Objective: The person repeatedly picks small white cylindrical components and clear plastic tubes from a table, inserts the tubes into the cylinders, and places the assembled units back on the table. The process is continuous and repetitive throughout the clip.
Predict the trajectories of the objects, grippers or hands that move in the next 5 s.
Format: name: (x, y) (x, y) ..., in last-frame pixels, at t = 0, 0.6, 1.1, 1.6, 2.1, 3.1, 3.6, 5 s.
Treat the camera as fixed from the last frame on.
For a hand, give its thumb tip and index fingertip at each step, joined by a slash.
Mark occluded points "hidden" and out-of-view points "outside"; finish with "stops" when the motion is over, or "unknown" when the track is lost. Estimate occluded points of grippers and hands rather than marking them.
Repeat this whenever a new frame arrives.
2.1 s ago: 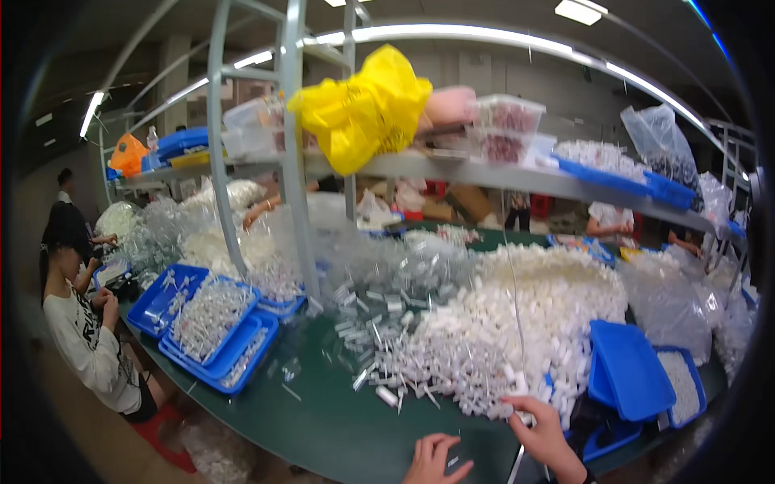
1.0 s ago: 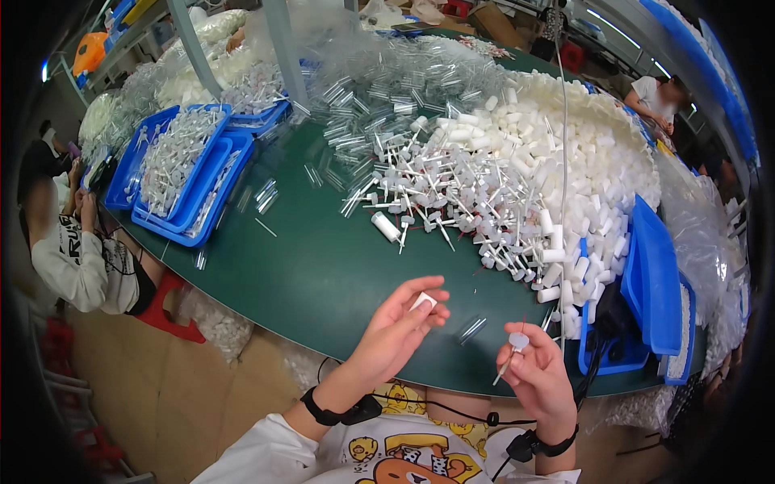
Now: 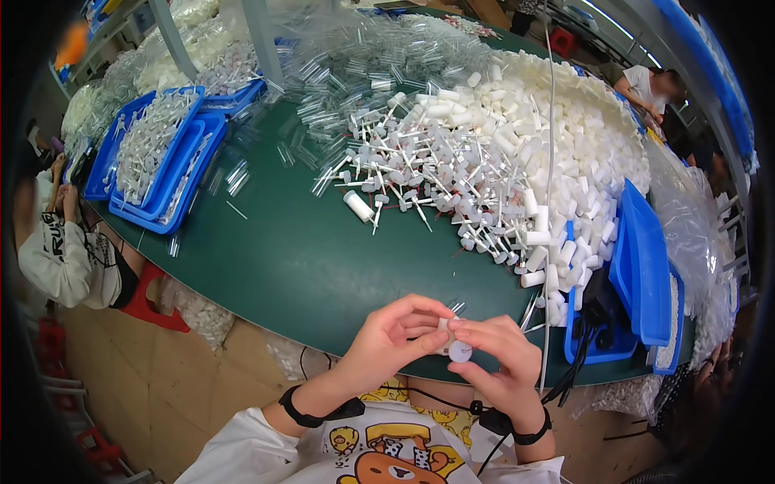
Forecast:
white plastic cylinder: (446, 333) (443, 349) (447, 348) (449, 350) (515, 354) (480, 361) (478, 389) (454, 390)
grey cap with white stem: (459, 351) (463, 354) (457, 334) (462, 343) (527, 348) (501, 360) (494, 381) (480, 386)
clear plastic tube: (455, 309) (455, 309) (455, 309) (455, 309) (450, 314) (447, 360) (448, 396) (447, 390)
left hand: (439, 335)/(445, 314) (441, 348)/(453, 327) (442, 349)/(444, 326) (456, 367)/(454, 343) (452, 341)/(452, 300) (448, 372)/(458, 350) (447, 400)/(453, 407) (454, 404)/(466, 384)
right hand: (451, 364)/(461, 329) (461, 368)/(460, 341) (453, 343)/(459, 326) (458, 358)/(464, 329) (501, 364)/(507, 340) (468, 369)/(473, 352) (464, 398)/(467, 379) (464, 392)/(468, 374)

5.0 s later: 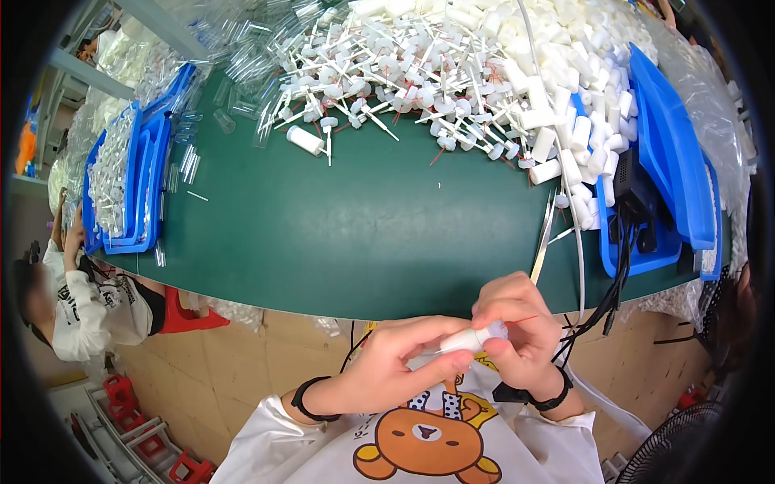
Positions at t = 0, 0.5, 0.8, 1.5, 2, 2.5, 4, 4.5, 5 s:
white plastic cylinder: (461, 342) (450, 349) (424, 370) (431, 341) (434, 335) (420, 352) (411, 343) hidden hidden
grey cap with white stem: (494, 333) (475, 344) (426, 357) (433, 333) (434, 327) (418, 336) (410, 333) hidden hidden
clear plastic tube: (451, 345) (441, 351) (423, 372) (431, 337) (434, 334) (420, 354) (410, 341) hidden hidden
left hand: (465, 361)/(478, 331) (455, 360)/(469, 337) (437, 383)/(448, 363) (443, 338)/(446, 351) (448, 333)/(451, 342) (415, 344)/(437, 345) (416, 353)/(420, 356) (336, 310)/(337, 303) (381, 331)/(386, 318)
right hand: (474, 345)/(476, 320) (485, 343)/(445, 322) (439, 370)/(422, 341) (408, 347)/(403, 341) (410, 354)/(413, 336) (408, 371)/(410, 351) (397, 367)/(400, 340) (420, 367)/(415, 357) (441, 363)/(442, 355)

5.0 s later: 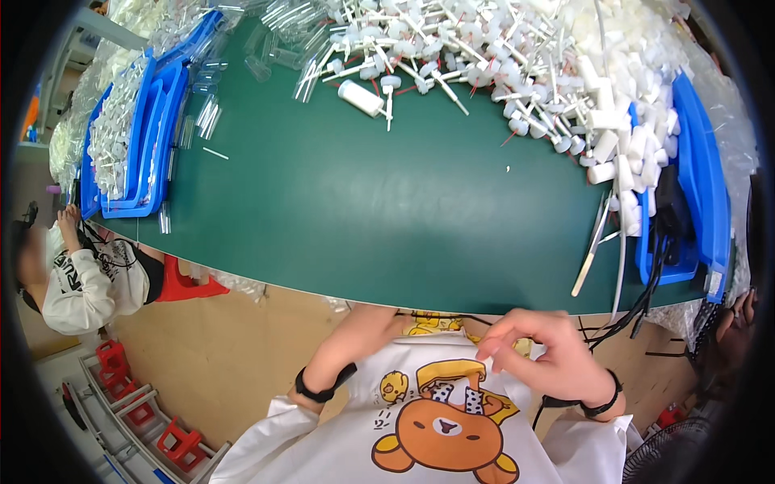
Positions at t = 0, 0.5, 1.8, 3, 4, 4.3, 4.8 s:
white plastic cylinder: hidden hidden (511, 234) (503, 263) stops
grey cap with white stem: hidden hidden (516, 298) (518, 300) (516, 284) (519, 263) (526, 267)
left hand: (407, 316)/(411, 302) (490, 280)/(505, 268) (486, 246)/(507, 226) (493, 282)/(510, 243) (496, 286)/(513, 246) (500, 277)/(510, 237) (507, 282)/(513, 238)
right hand: (492, 358)/(492, 350) (540, 148)/(530, 128) (519, 316)/(526, 277) (511, 313)/(520, 279) (517, 299)/(520, 270) (521, 280)/(527, 249) (530, 278)/(528, 251)

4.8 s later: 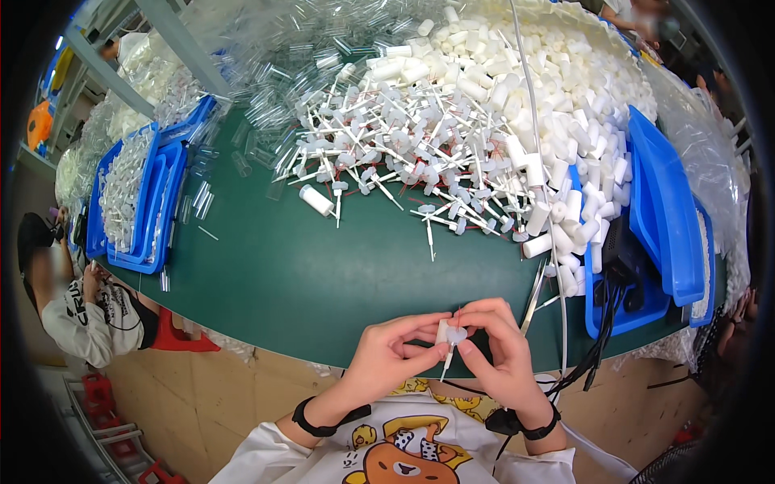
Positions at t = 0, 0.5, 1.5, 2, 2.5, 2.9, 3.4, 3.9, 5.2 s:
white plastic cylinder: (443, 333) (444, 331) (445, 349) (443, 345) (464, 366) (513, 355) (516, 370) (499, 391) (463, 384)
grey cap with white stem: (455, 336) (456, 332) (460, 335) (451, 331) (470, 353) (522, 343) (532, 361) (526, 392) (488, 380)
clear plastic tube: hidden hidden hidden hidden hidden (200, 201) (207, 195) (394, 442) (434, 396)
left hand: (441, 349)/(448, 311) (442, 346)/(448, 310) (442, 358)/(453, 321) (445, 357)/(445, 325) (455, 376)/(457, 358) (386, 350)/(392, 322) (213, 206)/(204, 196) (385, 407)/(385, 379) (456, 405)/(461, 379)
right hand: (461, 345)/(456, 323) (455, 343)/(468, 323) (450, 343)/(456, 318) (456, 342)/(458, 318) (450, 387)/(455, 341) (500, 364)/(502, 333) (506, 378)/(513, 347) (480, 408)/(498, 383) (463, 404)/(465, 377)

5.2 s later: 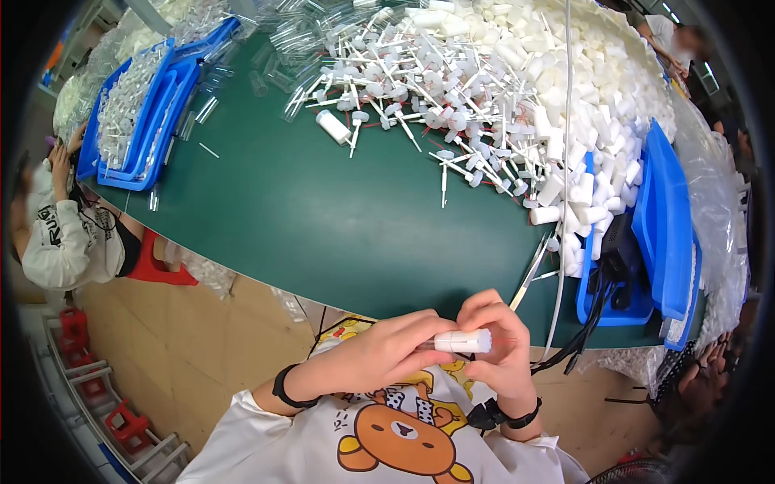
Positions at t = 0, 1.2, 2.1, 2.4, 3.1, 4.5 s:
white plastic cylinder: (457, 342) (403, 356) (402, 344) (400, 351) (408, 350) hidden
grey cap with white stem: (482, 341) (410, 350) (405, 337) (403, 341) (407, 342) hidden
clear plastic tube: (443, 342) (399, 356) (410, 336) (410, 340) (423, 335) hidden
left hand: (446, 364)/(454, 337) (402, 355)/(416, 364) (410, 344)/(420, 342) (402, 348)/(415, 336) (414, 348)/(425, 361) (311, 320)/(313, 314)
right hand: (454, 364)/(461, 334) (396, 373)/(395, 339) (379, 353)/(386, 342) (382, 375)/(389, 340) (399, 361)/(399, 344) (426, 377)/(413, 367)

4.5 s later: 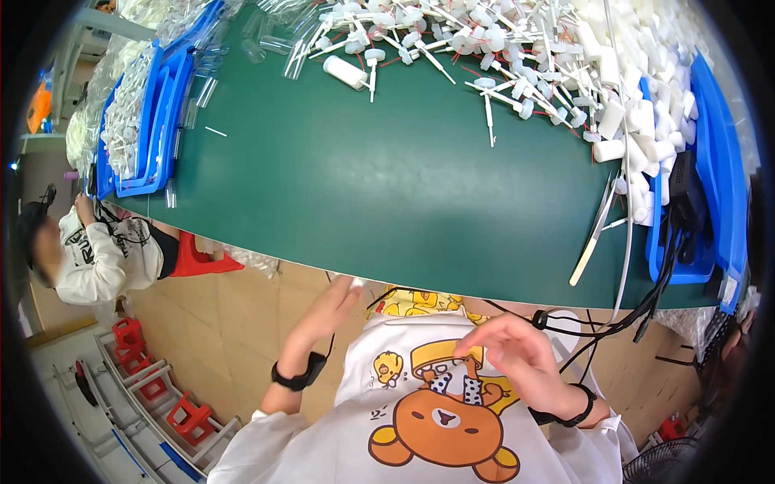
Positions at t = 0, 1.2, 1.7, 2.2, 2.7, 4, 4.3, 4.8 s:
grey cap with white stem: (484, 86) (453, 144) (429, 194) (508, 136) (617, 130) (576, 369) (564, 360) (539, 351)
left hand: (357, 291)/(359, 284) (450, 211)/(461, 208) (435, 212)/(440, 214) (439, 212)/(454, 217) (401, 176)/(407, 156) (385, 263)/(381, 249) (378, 235)/(373, 229) (310, 255)/(310, 248)
right hand: (485, 354)/(470, 343) (479, 179)/(494, 185) (429, 203)/(441, 189) (510, 148)/(520, 123) (613, 151)/(628, 131) (571, 373)/(580, 347) (560, 372)/(571, 344) (542, 360)/(549, 334)

